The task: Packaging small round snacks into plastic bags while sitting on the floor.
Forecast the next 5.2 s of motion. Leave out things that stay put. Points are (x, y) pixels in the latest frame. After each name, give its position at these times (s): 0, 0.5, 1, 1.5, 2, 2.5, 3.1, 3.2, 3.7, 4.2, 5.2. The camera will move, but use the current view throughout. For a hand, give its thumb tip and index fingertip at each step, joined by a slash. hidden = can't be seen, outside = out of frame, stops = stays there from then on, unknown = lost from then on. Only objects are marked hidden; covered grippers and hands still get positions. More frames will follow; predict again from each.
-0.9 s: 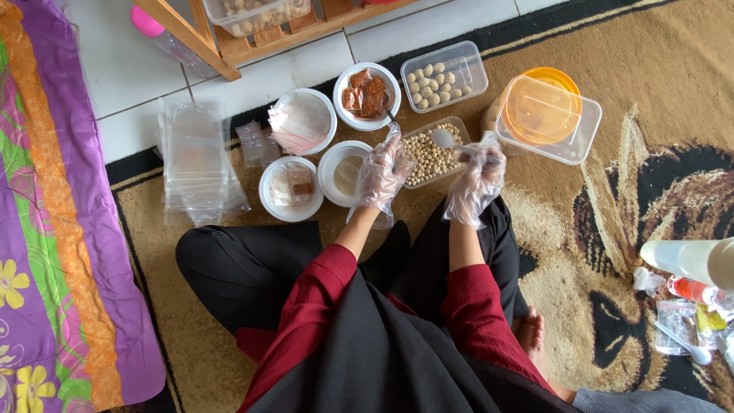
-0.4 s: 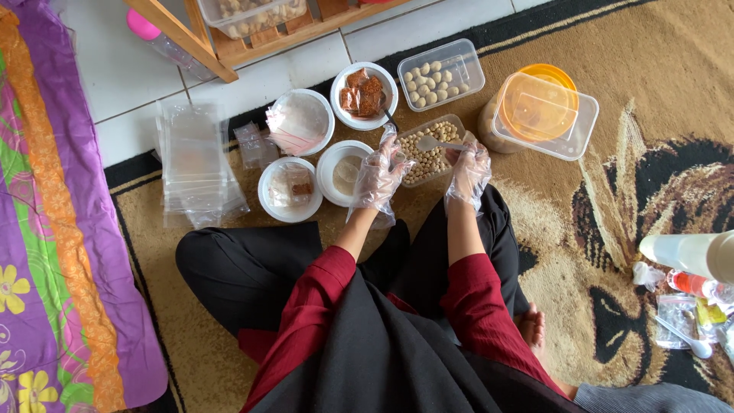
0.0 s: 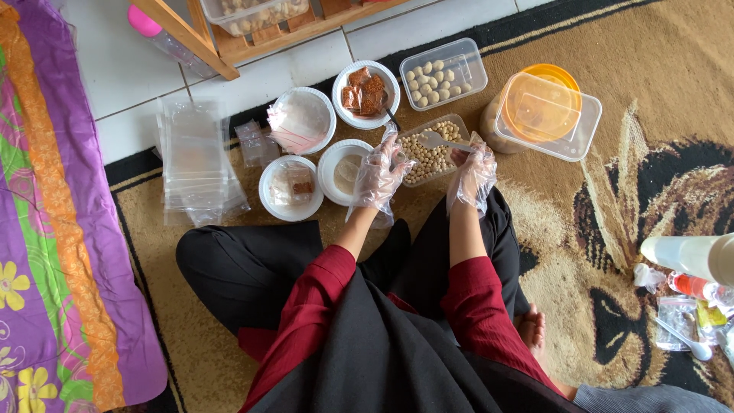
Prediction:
translucent plastic spoon: (445, 142) (433, 149) (450, 146) (442, 143) (435, 144) (432, 150) (440, 143) (440, 144) (428, 147) (448, 145) (439, 142)
right hand: (477, 144)/(470, 144) (476, 144)/(468, 145) (486, 139)/(475, 143) (469, 136)/(467, 141) (472, 141)/(470, 144) (468, 146)/(464, 150) (469, 140)/(468, 141) (471, 140)/(469, 142) (463, 145)/(465, 147) (478, 143)/(473, 145) (465, 141)/(466, 142)

